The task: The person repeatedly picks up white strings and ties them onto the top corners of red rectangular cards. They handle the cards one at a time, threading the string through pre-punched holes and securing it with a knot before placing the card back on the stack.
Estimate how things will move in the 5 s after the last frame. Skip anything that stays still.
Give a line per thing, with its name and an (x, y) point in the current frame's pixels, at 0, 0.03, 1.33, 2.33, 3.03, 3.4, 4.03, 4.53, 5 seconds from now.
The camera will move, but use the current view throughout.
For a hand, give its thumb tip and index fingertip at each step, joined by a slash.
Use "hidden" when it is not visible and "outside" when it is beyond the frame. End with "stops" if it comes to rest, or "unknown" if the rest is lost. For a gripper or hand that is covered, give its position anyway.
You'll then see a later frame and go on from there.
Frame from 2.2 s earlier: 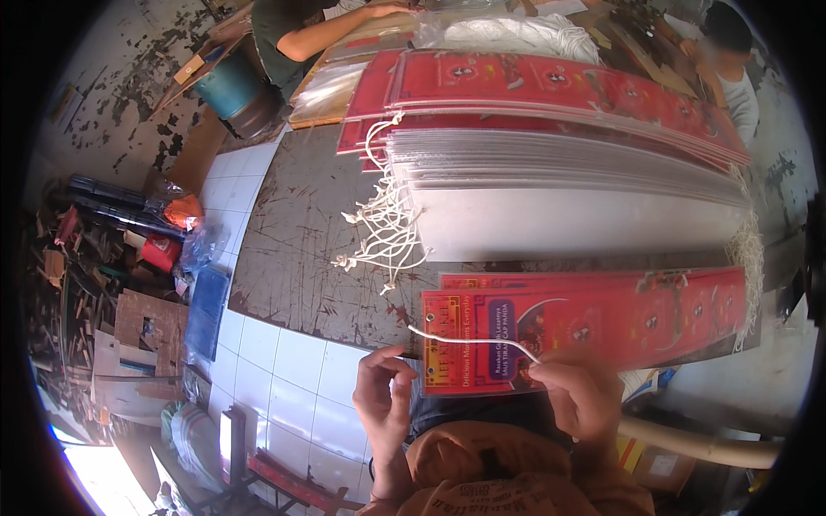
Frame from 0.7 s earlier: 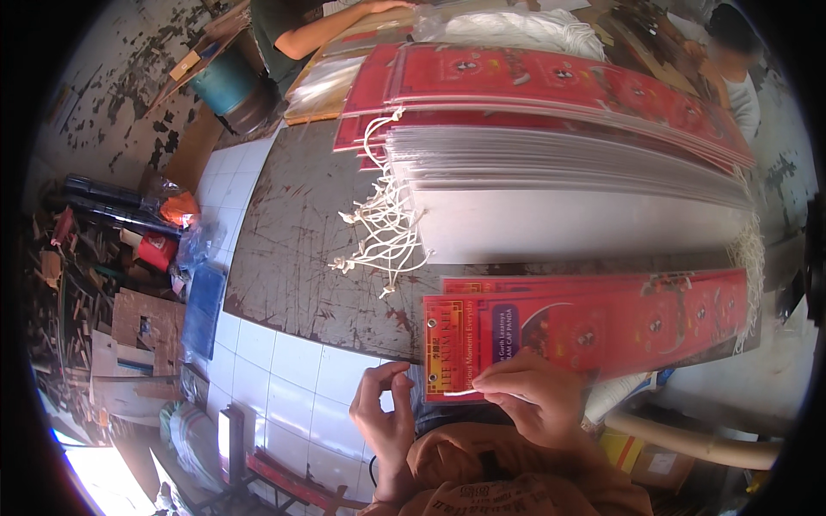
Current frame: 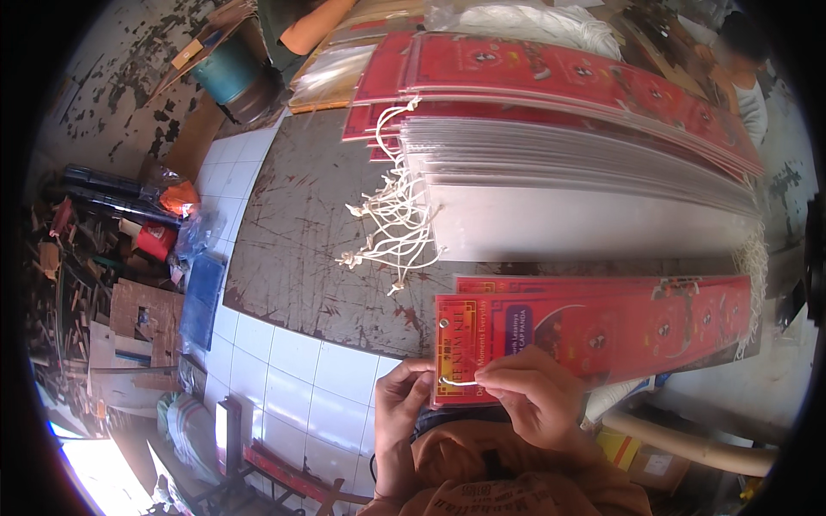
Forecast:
red rectangular card with white back: (600, 335) (599, 335) (595, 352) (597, 350) (594, 348) (596, 349) (598, 349) (617, 340) (618, 344)
white string: (480, 381) (479, 381) (534, 385) (484, 404) (477, 402) (479, 402) (456, 394) (465, 322) (457, 360)
left hand: (427, 376)/(436, 365) (428, 375)/(437, 366) (354, 369)/(361, 370) (426, 352)/(436, 337) (427, 353)/(438, 336) (428, 353)/(439, 337) (416, 345)/(421, 340) (330, 366)/(331, 360) (454, 450)/(437, 439)
right hand: (486, 388)/(484, 372) (486, 387)/(483, 372) (699, 316)/(685, 346) (473, 356)/(475, 340) (476, 368)/(465, 341) (477, 369)/(466, 342) (448, 397)/(456, 350) (476, 415)/(501, 333) (476, 459)/(468, 438)

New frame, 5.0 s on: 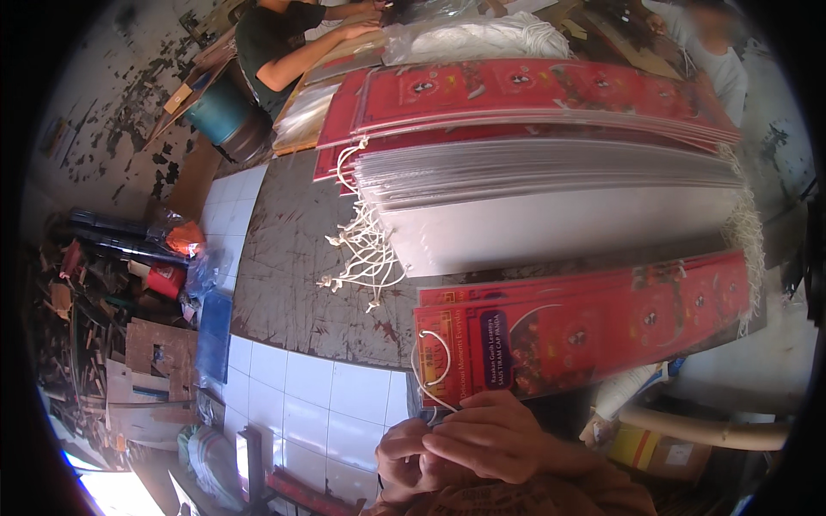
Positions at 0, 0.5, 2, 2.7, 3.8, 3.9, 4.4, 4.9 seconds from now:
red rectangular card with white back: (581, 338) (581, 338) (569, 329) stops
white string: (426, 364) (426, 362) (398, 350) stops
left hand: (431, 447)/(417, 439) (392, 464)/(415, 449) (408, 417)/(411, 418) (409, 421)/(397, 413) (406, 402)/(402, 406) (404, 399)/(400, 403) (390, 396)/(389, 394) (388, 396)/(367, 379)
right hand: (449, 455)/(430, 432) (422, 460)/(416, 442) (425, 410)/(421, 403) (403, 424)/(400, 413) (403, 409)/(400, 396) stops

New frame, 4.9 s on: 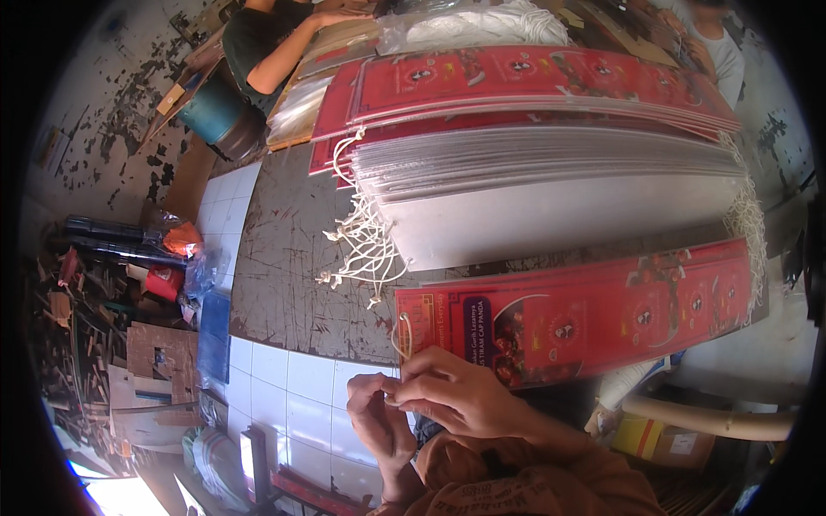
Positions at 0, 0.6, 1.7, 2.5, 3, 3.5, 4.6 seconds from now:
red rectangular card with white back: (572, 325) (572, 325) (572, 325) (581, 271) (570, 225) stops
white string: (403, 344) (400, 350) (401, 352) (398, 332) (382, 249) stops
left hand: (392, 396)/(370, 379) (401, 402)/(381, 399) (377, 410)/(358, 399) (275, 383)/(288, 381) (297, 374)/(312, 376) (369, 364)/(377, 360) (384, 362)/(385, 362)
right hand: (406, 413)/(401, 398) (410, 408)/(406, 395) (416, 407)/(397, 388) (602, 289)/(617, 272) (591, 213)/(586, 184) (591, 223)/(560, 175) (729, 329)/(745, 318)

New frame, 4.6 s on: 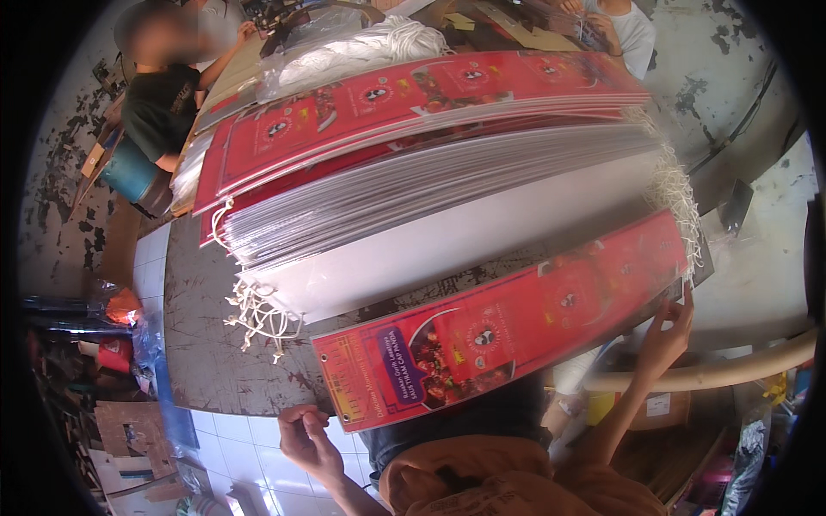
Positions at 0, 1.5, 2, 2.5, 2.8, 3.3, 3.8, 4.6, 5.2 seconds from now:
red rectangular card with white back: (516, 325) (507, 320) (504, 323) (503, 326) (502, 325) (514, 333) (510, 340) stops
white string: (683, 279) (690, 274) (688, 290) (652, 313) (603, 315) (418, 367) (421, 361) (459, 390) (447, 396)
left hand: (304, 411)/(309, 409) (350, 407)/(343, 407) (354, 407)/(339, 403) (353, 407)/(339, 405) (353, 407)/(342, 409) (369, 425)/(356, 433) (349, 436)/(363, 435) (350, 434)/(353, 424) (347, 431)/(351, 420)
right hand: (669, 304)/(686, 289) (691, 296)/(685, 286) (685, 318)/(678, 307) (611, 360)/(605, 343) (539, 345)/(534, 334) (403, 448)/(405, 442) (423, 431)/(444, 430) (380, 441)/(360, 429) (370, 451)/(350, 437)

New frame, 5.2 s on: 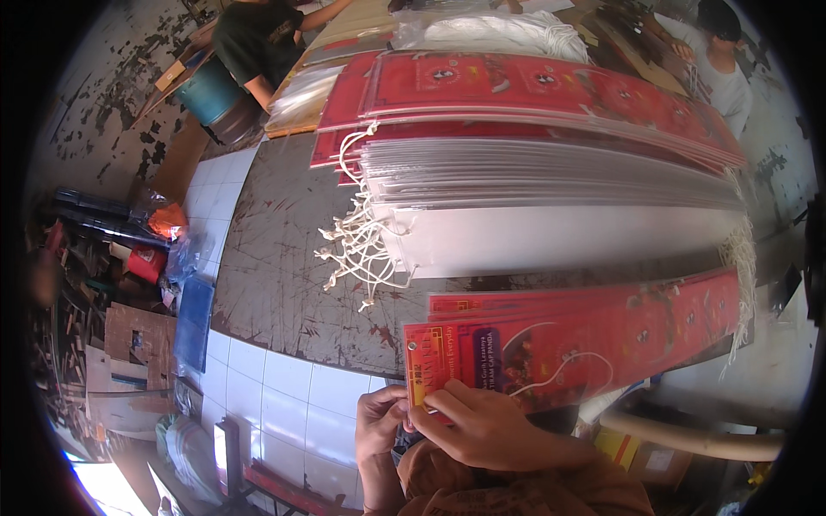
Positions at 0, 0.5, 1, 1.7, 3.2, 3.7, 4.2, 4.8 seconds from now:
white string: (536, 384) (535, 388) (529, 393) (524, 395) (438, 371) (427, 378) (454, 335) (427, 369)
left hand: (405, 401)/(412, 390) (407, 408)/(412, 397) (390, 393)/(389, 387) (343, 381)/(345, 384) (395, 349)/(409, 339) (399, 352)/(412, 343) (345, 354)/(357, 349) (415, 437)/(420, 432)
right hand: (437, 427)/(425, 408) (434, 427)/(427, 412) (442, 426)/(436, 409) (676, 336)/(653, 366) (446, 384)/(448, 358) (430, 367)/(441, 363) (440, 428)/(452, 349) (457, 456)/(449, 415)

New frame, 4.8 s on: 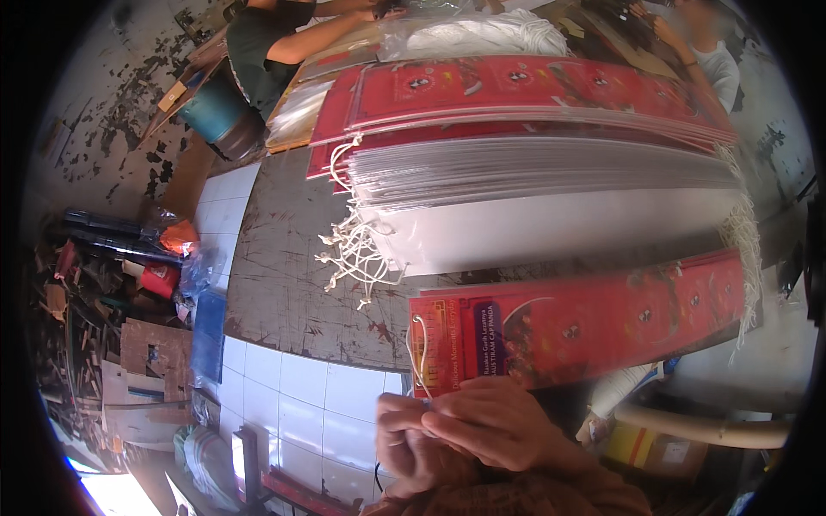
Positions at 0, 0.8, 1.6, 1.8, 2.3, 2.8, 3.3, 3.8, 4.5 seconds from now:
left hand: (408, 424)/(415, 421) (436, 420)/(446, 411) (417, 472)/(464, 381) (425, 482)/(454, 388) (355, 485)/(397, 438) (370, 406)/(383, 394) (393, 394)/(393, 392) (393, 377)/(386, 372) (403, 375)/(397, 370)
right hand: (451, 444)/(437, 401) (456, 429)/(448, 396) (446, 428)/(450, 408) (434, 439)/(446, 414) (401, 450)/(406, 437) (384, 411)/(385, 398) (396, 390)/(397, 375) (401, 386)/(396, 365) (416, 378)/(410, 365)

